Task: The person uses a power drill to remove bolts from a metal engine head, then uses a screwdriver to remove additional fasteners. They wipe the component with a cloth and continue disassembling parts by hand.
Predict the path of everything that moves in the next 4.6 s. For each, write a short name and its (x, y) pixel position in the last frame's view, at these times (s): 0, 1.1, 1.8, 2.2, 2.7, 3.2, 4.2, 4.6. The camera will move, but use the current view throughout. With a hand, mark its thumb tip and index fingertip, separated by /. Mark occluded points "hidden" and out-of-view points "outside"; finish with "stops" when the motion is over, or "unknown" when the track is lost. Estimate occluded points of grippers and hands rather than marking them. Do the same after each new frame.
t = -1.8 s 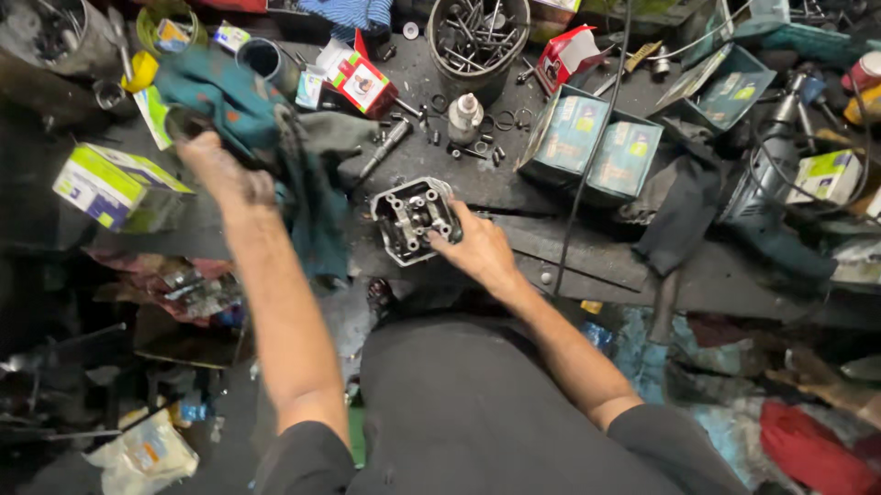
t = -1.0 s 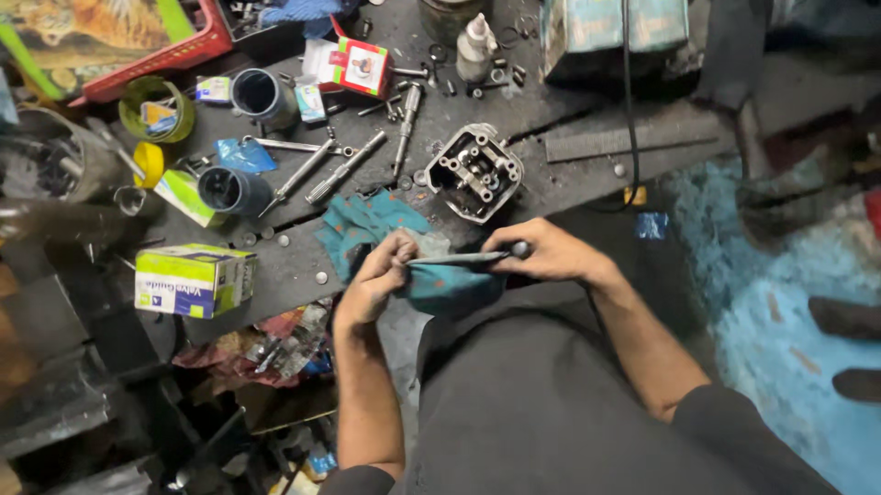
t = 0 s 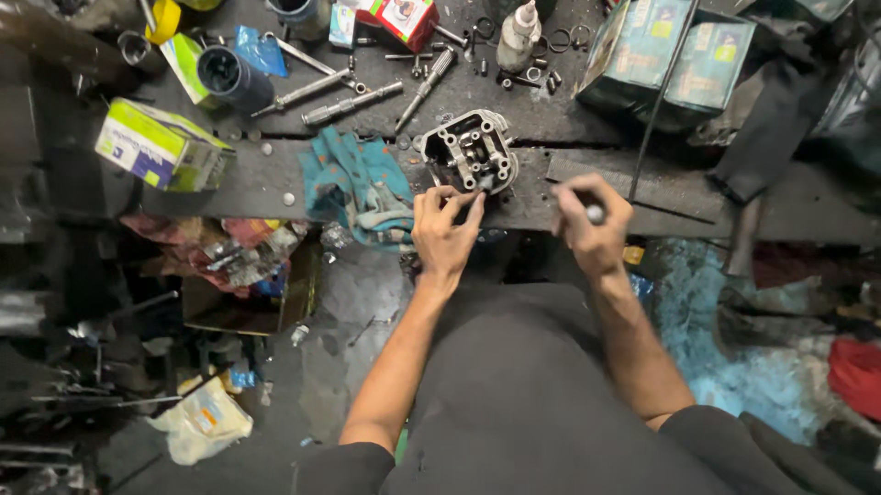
teal patterned rag: (358, 190) (362, 181) (381, 175) (380, 171) (381, 171) (382, 174) (370, 173) (372, 169)
green-handled screwdriver: (589, 212) (520, 198) (516, 220) (518, 215) (517, 223) (516, 220) (599, 255) (586, 251)
left hand: (477, 198)/(470, 197) (488, 203)/(480, 174) (515, 221)/(525, 196) (525, 218)/(527, 190) (532, 223)/(522, 195) (525, 214)/(515, 197) (494, 209)/(495, 201) (489, 191)/(488, 173)
right hand: (563, 193)/(561, 201) (531, 218)/(534, 220) (531, 236)/(536, 213) (524, 233)/(529, 212) (508, 247)/(536, 230) (513, 241)/(529, 230) (654, 298)/(649, 272) (656, 316)/(638, 286)

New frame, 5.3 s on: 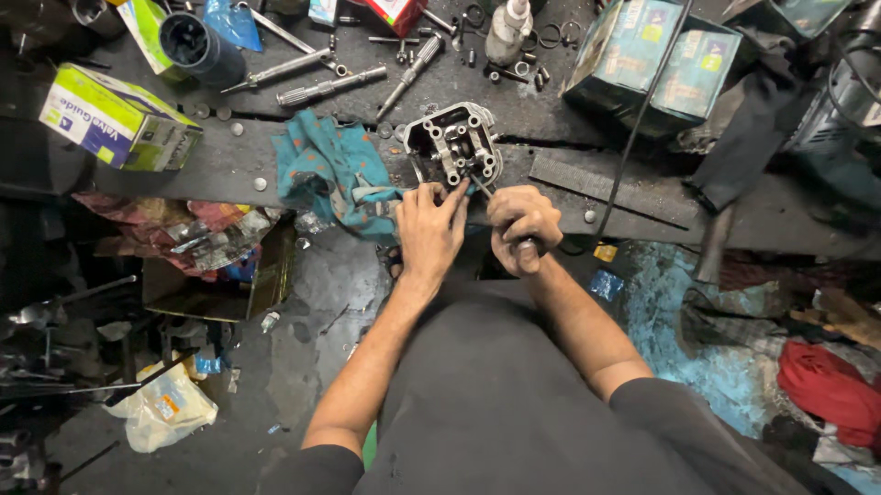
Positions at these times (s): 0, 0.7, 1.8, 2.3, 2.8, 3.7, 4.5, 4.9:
teal patterned rag: (337, 173) (333, 184) (339, 189) (334, 187) (331, 187) (329, 183) (329, 189) (348, 197)
green-handled screwdriver: (504, 217) (472, 230) (469, 220) (476, 212) (471, 223) (476, 212) (489, 211) (522, 227)
left hand: (464, 202)/(464, 181) (472, 232)/(475, 211) (489, 223)/(482, 196) (497, 221)/(486, 202) (498, 215)/(479, 203) (490, 221)/(477, 207) (487, 228)/(481, 207) (456, 226)/(456, 218)
right hand: (521, 242)/(508, 232) (470, 243)/(477, 229) (474, 237)/(483, 220) (477, 232)/(488, 213) (461, 243)/(476, 222) (468, 235)/(488, 220) (466, 224)/(496, 222) (527, 225)/(518, 241)

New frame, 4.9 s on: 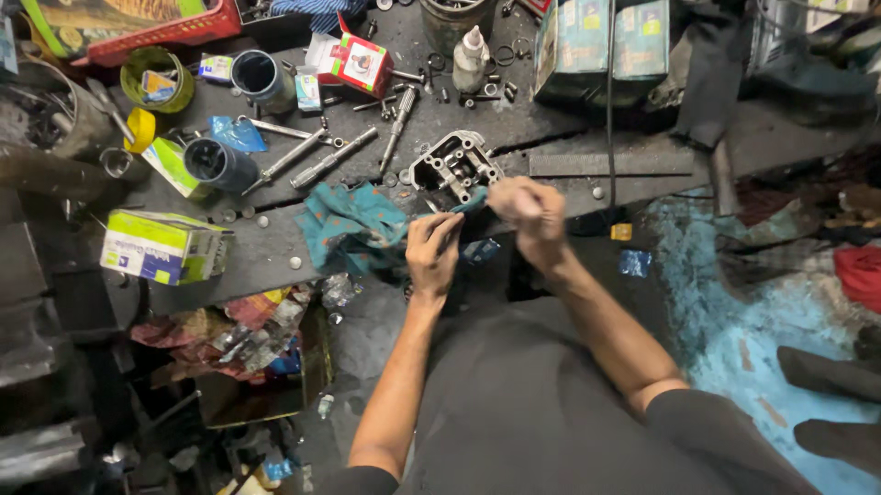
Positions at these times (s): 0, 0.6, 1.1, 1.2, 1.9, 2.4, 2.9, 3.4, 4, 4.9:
metal engine cylinder head: (456, 172) (456, 172) (456, 172) (456, 172) (439, 175) (441, 120) (448, 189) (465, 182) (460, 190) (436, 206)
teal patterned rag: (358, 230) (366, 233) (298, 206) (298, 206) (298, 206) (298, 206) (298, 206) (298, 206) (275, 204) (258, 206)
green-handled screwdriver: (519, 206) (607, 245) (621, 96) (603, 104) (523, 137) stops
left hand: (459, 222)/(457, 212) (427, 249)/(421, 251) (339, 192)/(318, 171) (377, 206)/(360, 188) (467, 217)/(413, 152) (485, 197)/(396, 102) (439, 231)/(403, 154) (362, 205)/(342, 175) (322, 192)/(275, 154) (296, 182)/(283, 180)
right hand: (518, 191)/(516, 212) (741, 235)/(696, 258) (647, 55)/(638, 84) (609, 58)/(594, 73) (501, 148)/(482, 142) (620, 129)/(552, 50) (471, 202)/(487, 157) (469, 197)/(502, 154) (464, 205)/(493, 152) (445, 121)/(451, 98)

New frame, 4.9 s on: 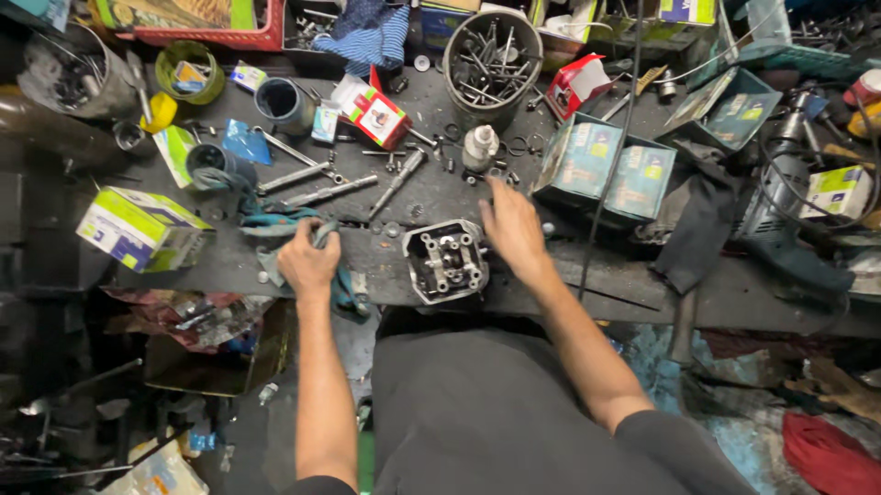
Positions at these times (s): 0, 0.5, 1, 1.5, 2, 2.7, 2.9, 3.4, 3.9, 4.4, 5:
teal patterned rag: (292, 243) (294, 265) (321, 259) stops
teal cardboard parts box: (637, 182) (637, 182) (637, 182) (674, 156) (686, 149) (669, 160) (669, 160) (669, 160) (682, 173) (660, 170) (660, 170)
small metal valve guide: hidden hidden hidden hidden hidden hidden hidden hidden (696, 164) (598, 221) (521, 220)
thin steel engine valve: hidden hidden hidden (519, 171) (519, 171) (506, 180) (499, 178) (444, 170) (453, 149) (455, 155) (480, 233)
left hand: (332, 229)/(320, 224) (324, 251)/(314, 237) (361, 229)/(356, 213) (500, 189)/(515, 173) (482, 194)/(508, 169) (491, 192)/(501, 166) (488, 190)/(494, 167) (454, 183)/(456, 164) (459, 155)/(455, 142) (464, 162)/(463, 150) (477, 243)/(481, 223)
right hand: (483, 202)/(492, 182) (474, 180)/(485, 175) (484, 173)/(489, 164) (662, 175)/(652, 150) (729, 142)/(721, 137) (643, 161)/(641, 152) (642, 147)/(637, 144) (640, 156)/(641, 156) (684, 167)/(692, 148) (604, 223)/(606, 202) (531, 222)/(531, 208)

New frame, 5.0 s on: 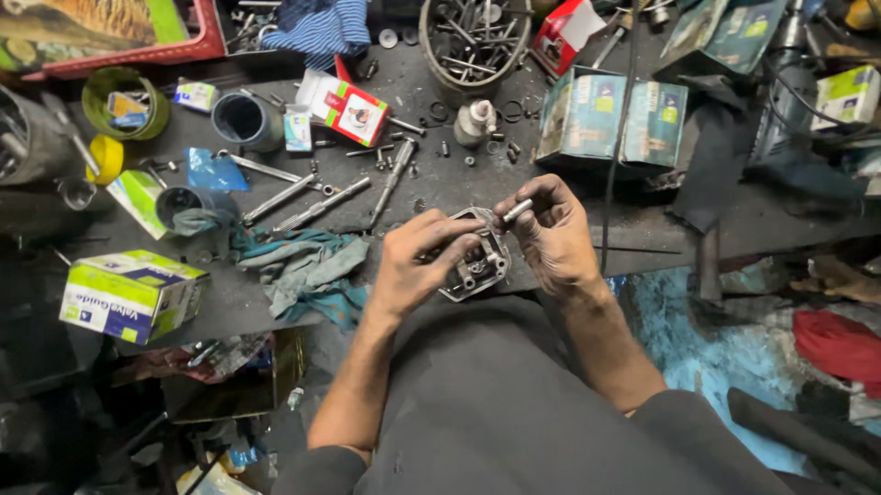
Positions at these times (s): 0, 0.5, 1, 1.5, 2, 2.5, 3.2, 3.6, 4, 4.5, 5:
small metal valve guide: (518, 210) (506, 212) (478, 223) (430, 228) (428, 241) (411, 251) (418, 253) (372, 228) (392, 232) (426, 248) hidden
thin steel engine valve: (475, 228) (480, 222) (462, 225) (443, 243) (453, 260) (452, 269) (412, 247) (404, 244) (415, 243) (452, 226) (452, 172)
left hand: (473, 240)/(475, 219) (478, 233)/(476, 217) (465, 226)/(457, 184) (426, 224)/(442, 220) (418, 241)/(444, 243) (427, 279)/(448, 273) (421, 246)/(429, 256) (379, 220)/(402, 219) (402, 227)/(417, 226) (411, 256)/(447, 247) (348, 91)/(328, 83)
right hand: (528, 212)/(526, 196) (509, 216)/(519, 203) (477, 234)/(481, 215) (449, 255)/(458, 229) (477, 286)/(472, 284) (478, 295)/(476, 298) (458, 272)/(440, 275) (439, 273)/(426, 263) (450, 262)/(431, 259) (449, 241)/(475, 203) (468, 211)/(460, 197)

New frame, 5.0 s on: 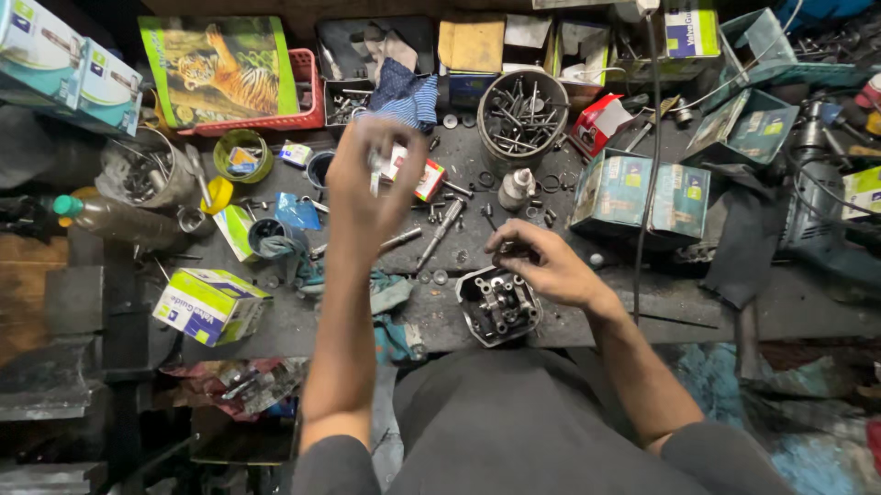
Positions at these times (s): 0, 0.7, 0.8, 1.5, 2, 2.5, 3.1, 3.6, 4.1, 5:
small metal valve guide: hidden hidden hidden hidden hidden hidden hidden (448, 222) (484, 250) (485, 264)
thin steel engine valve: (493, 230) (539, 223) (529, 225) (468, 236) (488, 251) (487, 239) (508, 232) (484, 239) (480, 248) (502, 262)
blue striped cloth: (402, 99) (468, 135) (480, 196) (432, 237) (448, 244) (404, 153) (347, 76) stops
left hand: (413, 156)/(399, 150) (417, 117)/(396, 134) (445, 180)/(421, 185) (443, 206)/(436, 212) (442, 218)/(446, 224) (409, 120)/(412, 122) (440, 194)/(451, 200) (453, 228)/(467, 219) (491, 257)/(497, 250) (465, 264)/(493, 274)
right hand: (505, 264)/(498, 251) (535, 251)/(535, 244) (524, 250)/(522, 242) (477, 260)/(482, 260) (518, 284)/(506, 282) (507, 261)/(522, 258) (558, 242)/(543, 257) (531, 259)/(516, 269) (513, 263)/(507, 274) (507, 271)/(511, 262)

